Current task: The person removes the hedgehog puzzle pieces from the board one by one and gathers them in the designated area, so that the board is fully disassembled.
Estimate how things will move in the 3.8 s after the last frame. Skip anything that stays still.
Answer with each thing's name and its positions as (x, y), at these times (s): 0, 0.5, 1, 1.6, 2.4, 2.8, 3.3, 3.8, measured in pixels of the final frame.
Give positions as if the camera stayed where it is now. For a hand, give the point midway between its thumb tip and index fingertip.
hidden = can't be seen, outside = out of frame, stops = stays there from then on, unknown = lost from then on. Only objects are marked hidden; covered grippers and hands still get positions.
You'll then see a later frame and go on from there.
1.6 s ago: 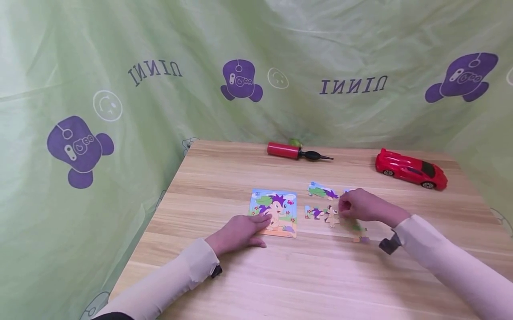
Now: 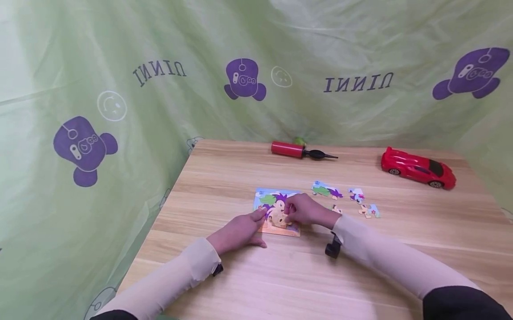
beige hedgehog belly puzzle piece: (279, 219) (333, 237) (336, 241) hidden hidden hidden hidden hidden
orange and green corner puzzle piece: hidden hidden (261, 222) (261, 222) (265, 218) (265, 218) (274, 215) (301, 222)
right hand: (287, 220) (339, 232) (329, 220) (264, 217) (267, 222) (269, 218) (281, 221) (310, 227)

